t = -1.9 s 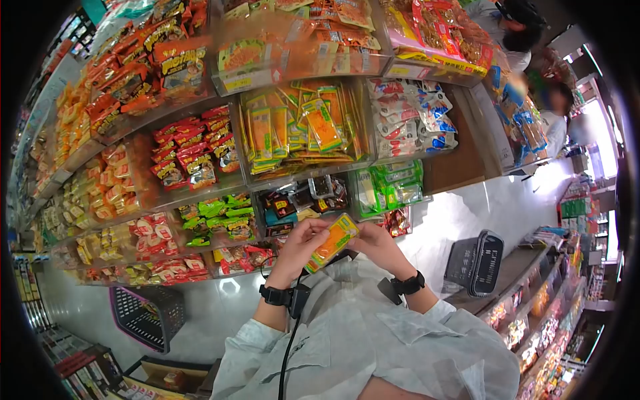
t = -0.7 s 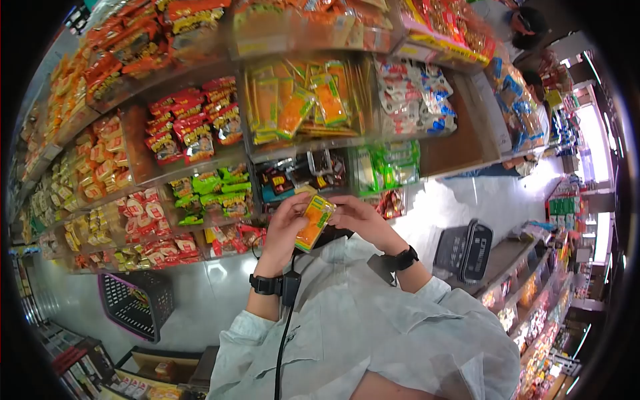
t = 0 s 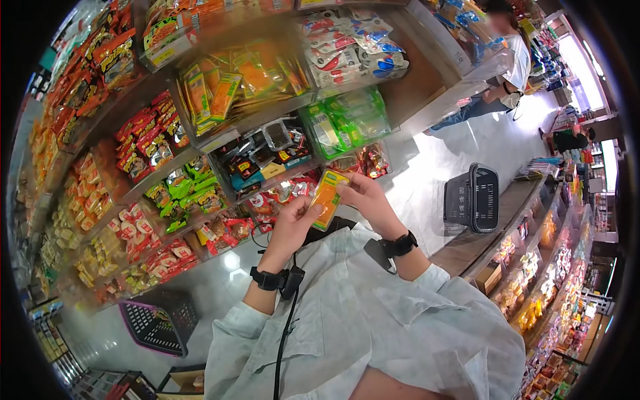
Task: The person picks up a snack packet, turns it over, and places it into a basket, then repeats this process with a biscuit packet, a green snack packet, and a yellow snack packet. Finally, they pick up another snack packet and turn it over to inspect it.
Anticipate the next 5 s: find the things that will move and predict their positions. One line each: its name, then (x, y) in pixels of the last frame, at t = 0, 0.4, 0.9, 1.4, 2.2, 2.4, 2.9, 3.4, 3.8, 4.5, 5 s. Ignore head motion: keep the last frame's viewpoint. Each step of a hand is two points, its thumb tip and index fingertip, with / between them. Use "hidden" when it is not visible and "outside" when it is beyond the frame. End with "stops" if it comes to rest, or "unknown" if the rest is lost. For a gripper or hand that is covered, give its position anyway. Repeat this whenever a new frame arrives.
orange snack packet with yellow-green border: (327, 199) (364, 220) (369, 207) (261, 91) (228, 71) (228, 71) (228, 71) hidden hidden hidden hidden
left hand: (319, 207)/(315, 215) (369, 233)/(366, 237) (373, 222)/(370, 219) (252, 131)/(228, 106) (259, 204)/(260, 198) (277, 222)/(277, 214) (297, 330)/(294, 325) (285, 372)/(282, 368) outside/(256, 399) outside (212, 399)/(212, 396)
right hand: (339, 188)/(334, 184) (381, 210)/(375, 207) (382, 216)/(372, 204) (276, 100)/(278, 80) (379, 190)/(376, 186) (375, 203)/(371, 199) (391, 233)/(388, 233) (354, 267)/(359, 270) (289, 311)/(294, 313) (249, 294)/(251, 297) (196, 327)/(200, 326)

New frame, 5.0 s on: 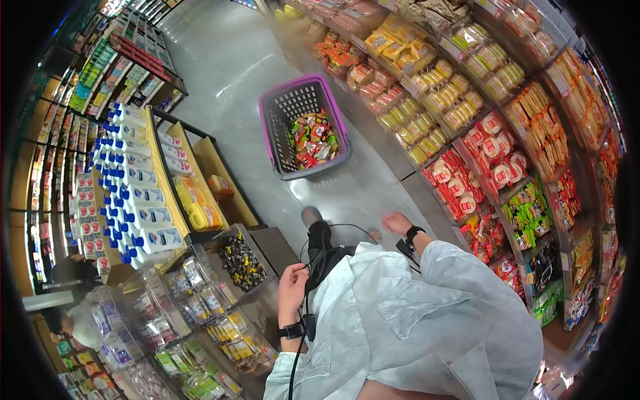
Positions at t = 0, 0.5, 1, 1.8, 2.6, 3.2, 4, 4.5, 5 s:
bunch of red snack packets: hidden hidden hidden hidden (293, 105) (307, 146) (306, 138) (280, 101) (241, 66)
left hand: (305, 271)/(304, 266) (261, 183)/(261, 180) (241, 167)/(240, 164) (222, 127)/(222, 127) (272, 97)/(273, 97) (305, 140)/(306, 141) (302, 129)/(310, 136) (275, 99)/(277, 102) (242, 70)/(245, 70)
right hand: (383, 221)/(384, 226) (399, 211)/(398, 214) (363, 178)/(363, 181) (366, 180)/(366, 182) (319, 154)/(319, 155) (318, 128)/(326, 130) (308, 137)/(309, 146) (275, 101)/(281, 107) (238, 71)/(247, 71)

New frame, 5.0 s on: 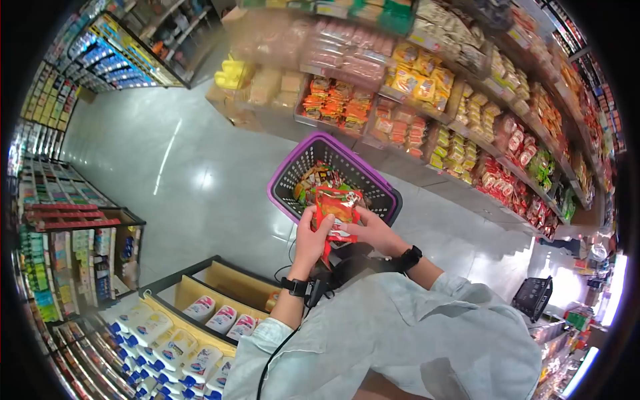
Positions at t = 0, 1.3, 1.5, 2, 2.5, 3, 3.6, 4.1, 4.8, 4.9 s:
bunch of red snack packets: (337, 213) (401, 311) (400, 310) (454, 317) (518, 319) (538, 305) (560, 288) (574, 277) (576, 245) (577, 241)
small dark snack packet with yellow label: hidden hidden hidden (469, 314) (511, 316) (521, 321) (556, 301) (561, 288) (573, 255) (575, 249)
left hand: (330, 214)/(325, 208) (393, 310)/(389, 288) (393, 310)/(393, 294) (443, 309)/(442, 297) (509, 313)/(509, 304) (534, 299)/(532, 294) (558, 284)/(554, 285) (572, 272)/(570, 269) (573, 240)/(571, 238) (573, 236)/(571, 234)
right hand: (343, 225)/(338, 211) (414, 306)/(412, 298) (420, 311)/(419, 304) (466, 319)/(467, 306) (508, 322)/(509, 313) (517, 323)/(519, 319) (552, 304)/(551, 301) (559, 292)/(559, 289) (571, 262)/(572, 260) (572, 256)/(573, 255)

